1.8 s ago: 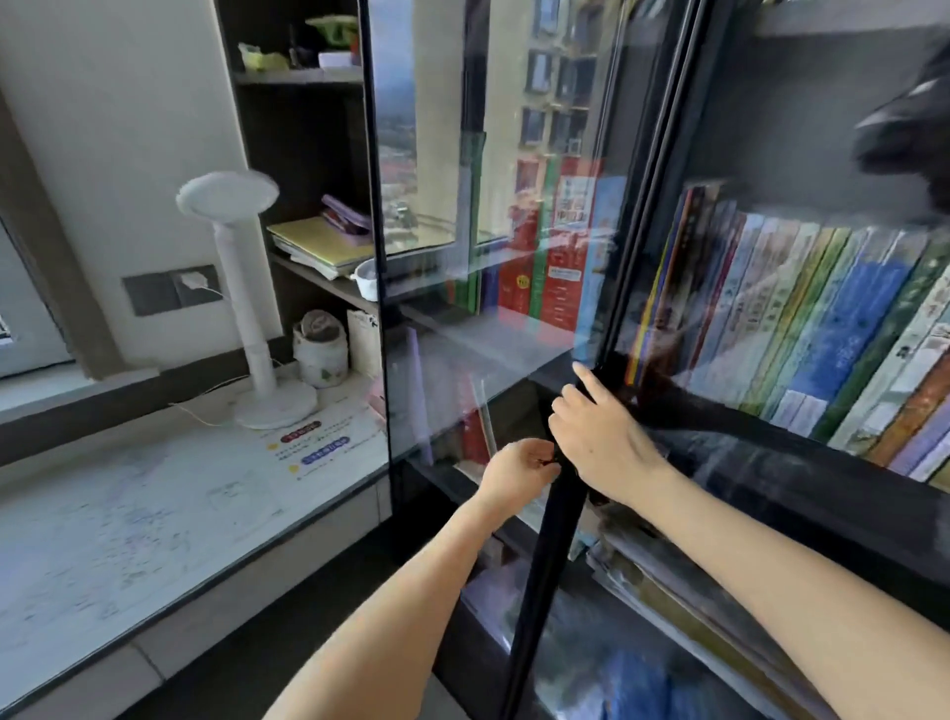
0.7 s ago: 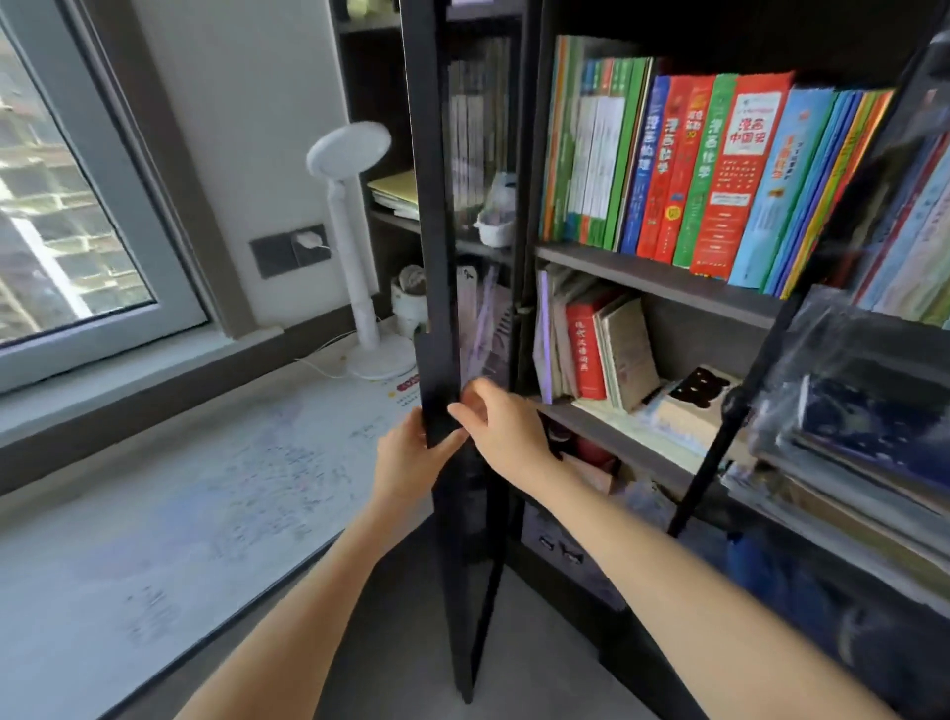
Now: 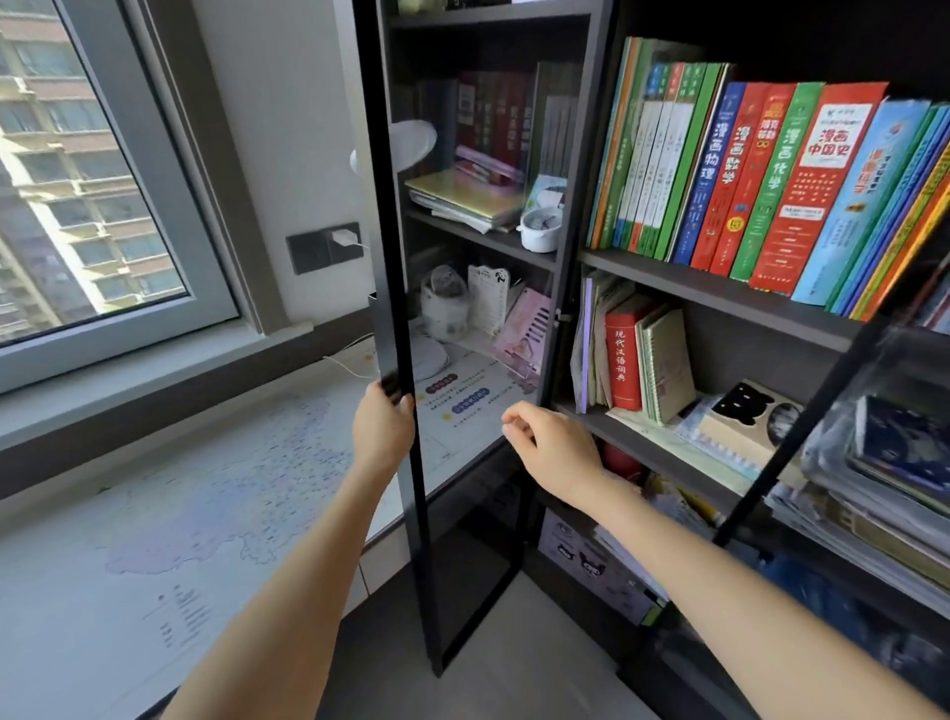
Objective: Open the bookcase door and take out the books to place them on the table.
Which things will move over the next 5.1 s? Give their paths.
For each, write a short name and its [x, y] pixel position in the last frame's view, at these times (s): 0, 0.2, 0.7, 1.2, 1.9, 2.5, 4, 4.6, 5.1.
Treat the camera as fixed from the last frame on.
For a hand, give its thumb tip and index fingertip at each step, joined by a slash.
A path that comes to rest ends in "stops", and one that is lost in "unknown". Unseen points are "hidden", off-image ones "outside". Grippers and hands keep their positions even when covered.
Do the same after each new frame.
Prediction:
black-framed glass bookcase door: [468, 327] [481, 316] [526, 262] stops
black-framed glass bookcase door: [861, 490] [861, 490] outside outside outside outside hidden hidden hidden
left hand: [405, 394]/[391, 390] [467, 381]/[450, 386] [650, 355]/[646, 364] [768, 410]/[771, 418] outside unknown
right hand: [507, 420]/[505, 417] [593, 437]/[594, 431] [774, 434]/[773, 417] [775, 549]/[785, 548] outside outside outside unknown

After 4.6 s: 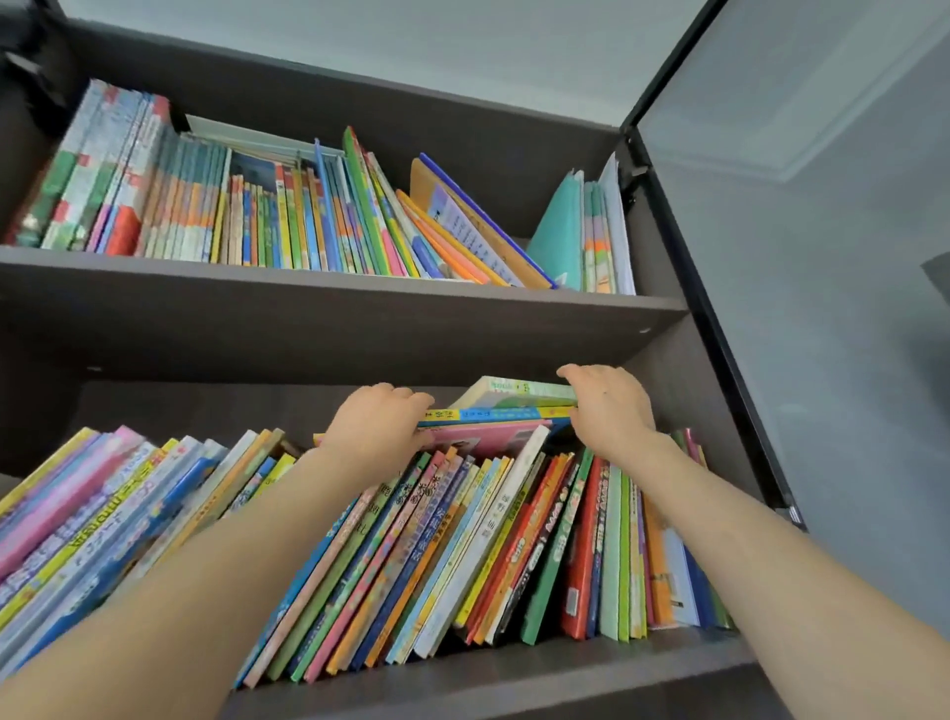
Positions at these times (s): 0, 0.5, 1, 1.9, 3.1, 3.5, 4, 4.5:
book stack with green bear cover: [490, 413] [436, 411] [436, 423] [434, 497] [438, 517] [389, 481] hidden hidden
left hand: [445, 427]/[436, 397] [388, 429]/[390, 410] [383, 431]/[352, 445] [392, 459]/[360, 446] [385, 474]/[355, 452] [282, 439]/[242, 423] unknown
right hand: [581, 398]/[558, 362] [452, 385]/[453, 381] [485, 447]/[471, 406] [507, 474]/[542, 410] [472, 501]/[494, 452] [427, 473]/[472, 409] unknown

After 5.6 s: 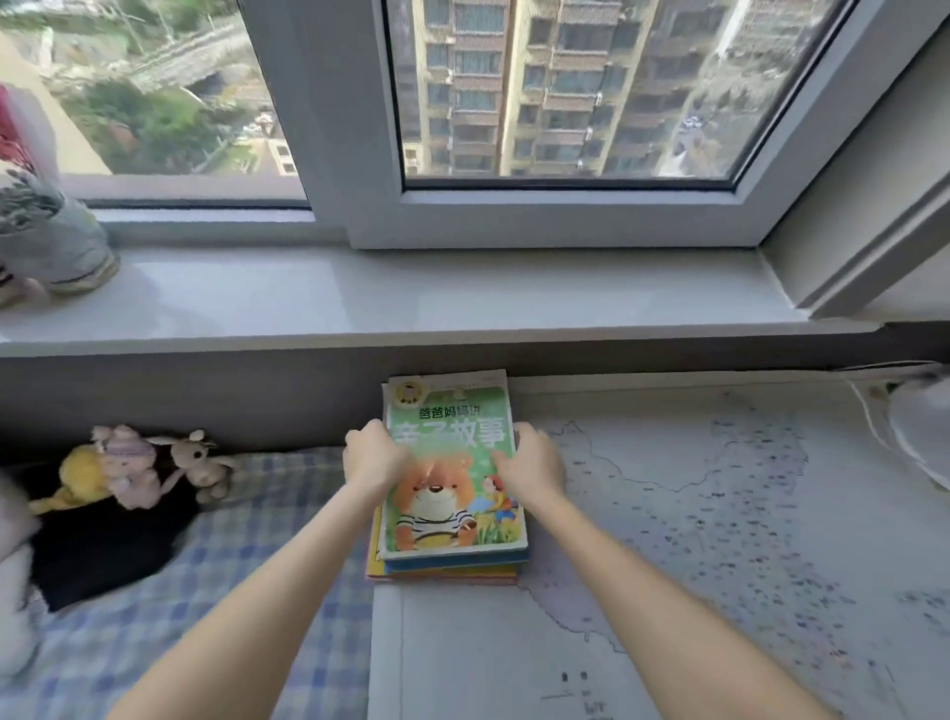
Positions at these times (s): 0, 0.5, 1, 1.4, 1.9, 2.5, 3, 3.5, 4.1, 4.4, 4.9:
book stack with green bear cover: [450, 475] [384, 558] stops
left hand: [396, 451]/[395, 448] [859, 427]/[873, 421] unknown
right hand: [495, 443]/[505, 432] [935, 528]/[933, 580] unknown

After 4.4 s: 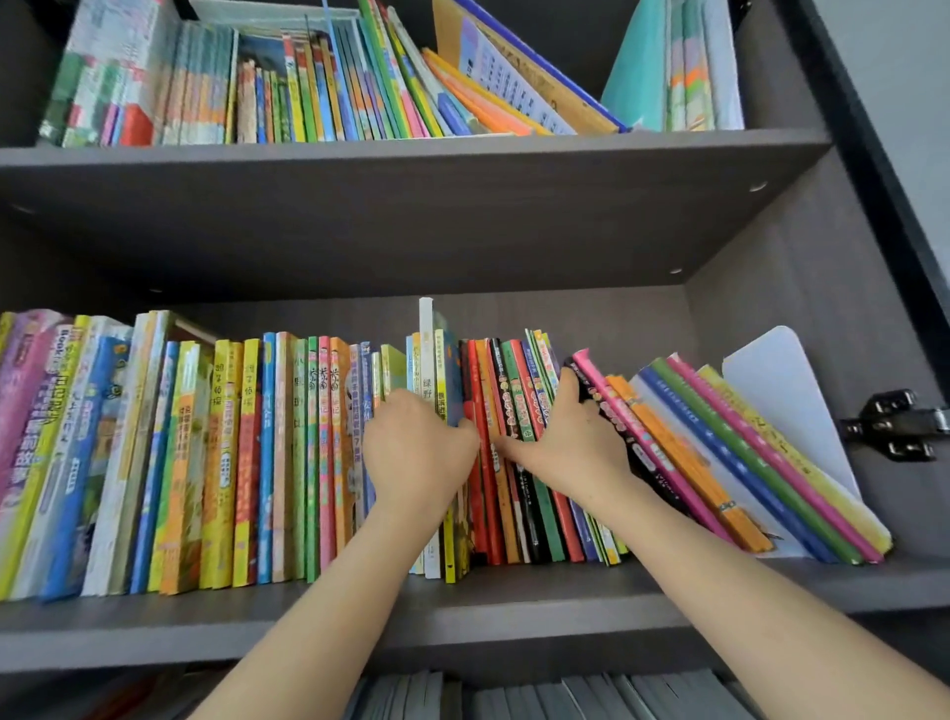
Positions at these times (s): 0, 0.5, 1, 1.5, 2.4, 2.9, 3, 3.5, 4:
book bunch with blue illustrated cover: [430, 423] [431, 428] [419, 431] [145, 359] hidden hidden hidden hidden hidden
book bunch with comic-panel and purple-green covers: [534, 453] [533, 443] [520, 409] hidden hidden hidden hidden hidden hidden
left hand: [459, 412]/[427, 420] [466, 409]/[424, 383] [441, 407]/[402, 390] [106, 256]/outside unknown
right hand: [483, 434]/[553, 372] [504, 416]/[566, 325] [518, 365]/[610, 243] unknown

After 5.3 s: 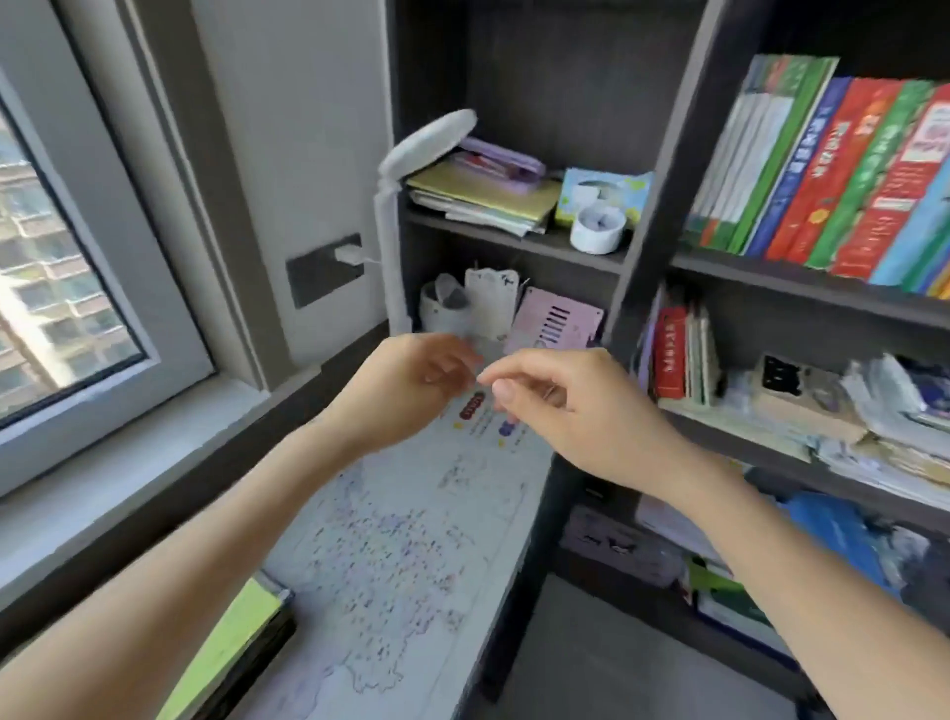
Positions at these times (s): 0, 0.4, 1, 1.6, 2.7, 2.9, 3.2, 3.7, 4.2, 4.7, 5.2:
left hand: [457, 373]/[484, 364] outside outside outside outside outside outside outside outside outside outside
right hand: [496, 380]/[478, 378] outside outside outside outside outside outside outside outside outside outside

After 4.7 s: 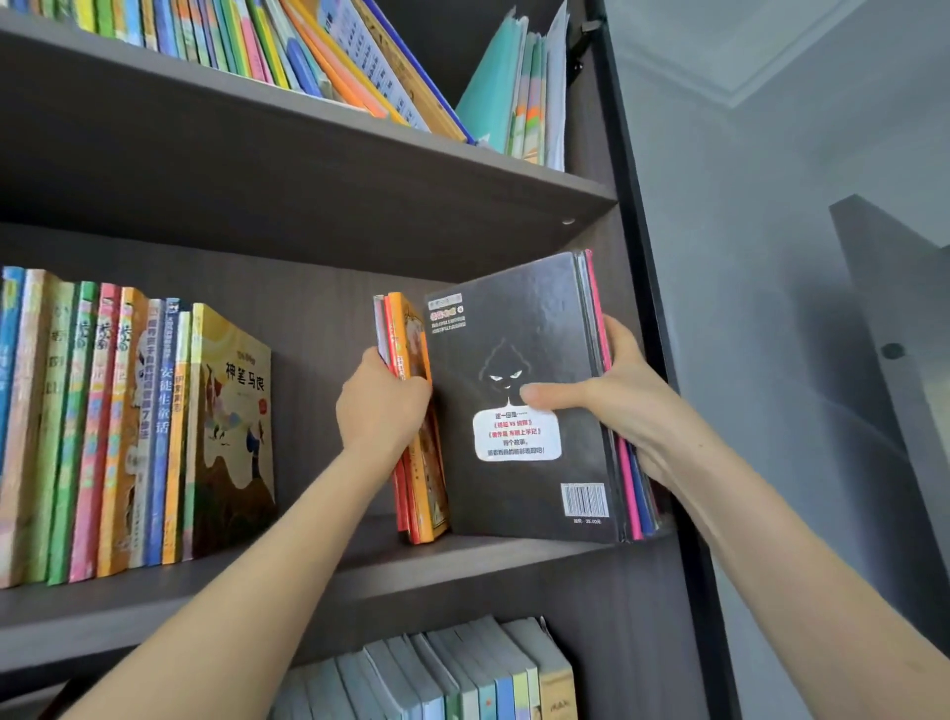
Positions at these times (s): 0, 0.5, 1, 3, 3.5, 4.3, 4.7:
book bunch with black cover: [527, 401] [557, 412] [682, 418] hidden hidden hidden hidden
book bunch with orange cartoon cover: [413, 416] [426, 413] [437, 328] hidden hidden hidden hidden
left hand: [419, 375]/[393, 354] [426, 372]/[393, 354] [461, 248]/[399, 201] unknown
right hand: [518, 400]/[587, 316] [543, 393]/[622, 351] [735, 417]/[754, 397] unknown

